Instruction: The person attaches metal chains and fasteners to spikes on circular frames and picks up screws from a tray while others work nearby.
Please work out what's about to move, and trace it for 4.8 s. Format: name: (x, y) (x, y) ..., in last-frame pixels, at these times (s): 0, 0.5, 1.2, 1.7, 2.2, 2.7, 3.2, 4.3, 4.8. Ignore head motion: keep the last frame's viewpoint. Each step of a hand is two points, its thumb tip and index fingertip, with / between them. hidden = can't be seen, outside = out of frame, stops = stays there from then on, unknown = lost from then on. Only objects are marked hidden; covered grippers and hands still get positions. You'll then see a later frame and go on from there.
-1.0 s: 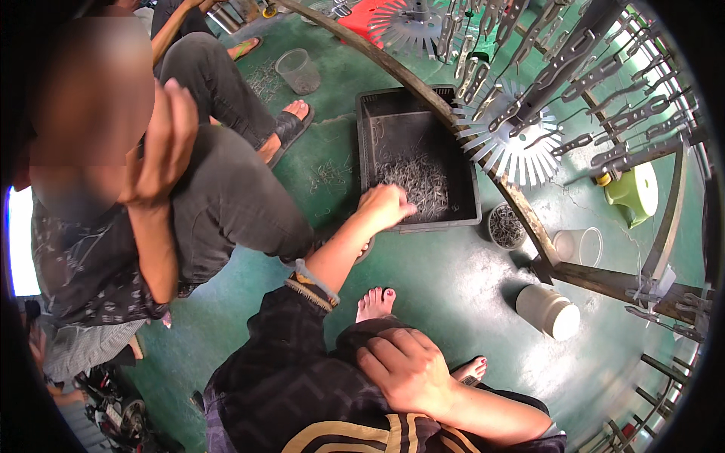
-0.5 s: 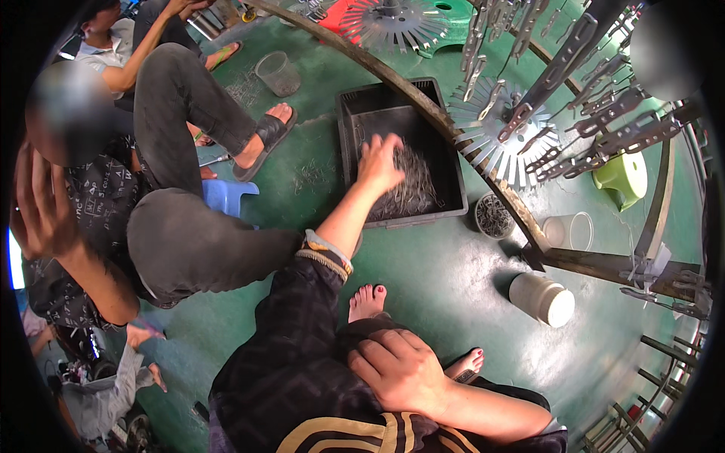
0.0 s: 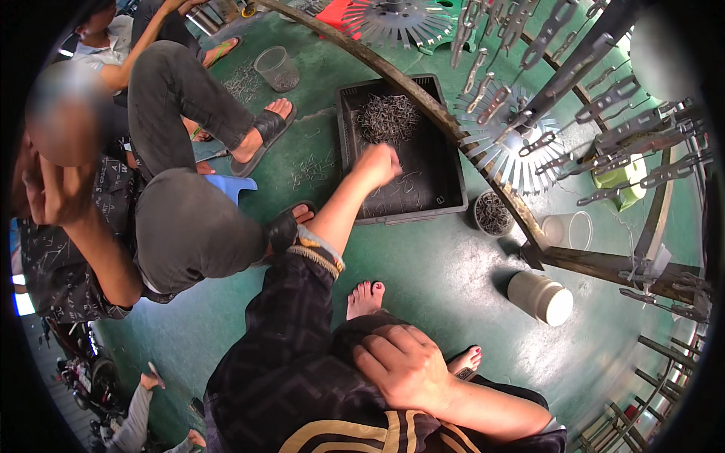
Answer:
black plastic tray: (400, 149) (400, 149) (400, 149) (395, 157) (417, 142) (424, 134) (421, 133) (424, 133) (428, 141)
left hand: (399, 170)/(394, 166) (385, 198)/(383, 198) (376, 173)/(381, 166) (367, 170)/(363, 151) (375, 179)/(359, 141) (383, 164)/(368, 130) (367, 148)/(353, 129) (385, 166)/(372, 147) (399, 173)/(390, 148)
right hand: (368, 367)/(365, 354) (367, 367)/(363, 354) (368, 373)/(355, 353) (371, 366)/(364, 351) (374, 362)/(364, 347) (376, 359)/(363, 342) (360, 333)/(375, 318) (365, 321)/(381, 312) (533, 372)/(549, 350)

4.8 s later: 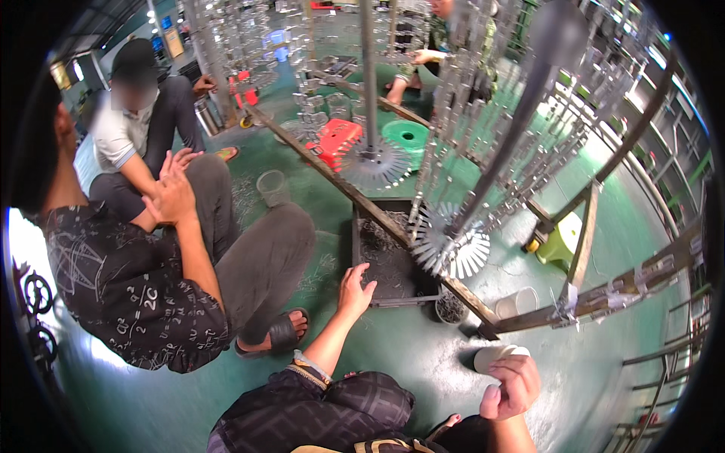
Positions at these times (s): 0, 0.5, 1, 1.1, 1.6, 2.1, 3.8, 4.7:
thin metal wire: hidden hidden hidden hidden (575, 314) (575, 318) (455, 274) (458, 278)
left hand: (373, 284)/(366, 266) (413, 288)/(414, 277) (453, 339)/(459, 333) (464, 346)/(471, 340) (559, 304)/(564, 293) (569, 308)/(569, 301) (445, 279)/(439, 276) (451, 283)/(449, 278)
right hand: (485, 384)/(494, 370) (575, 361)/(573, 356) (581, 331)/(590, 323) (577, 325)/(588, 317) (574, 325)/(585, 319) (576, 334)/(588, 328) (467, 270)/(469, 266) (469, 279)/(472, 275)

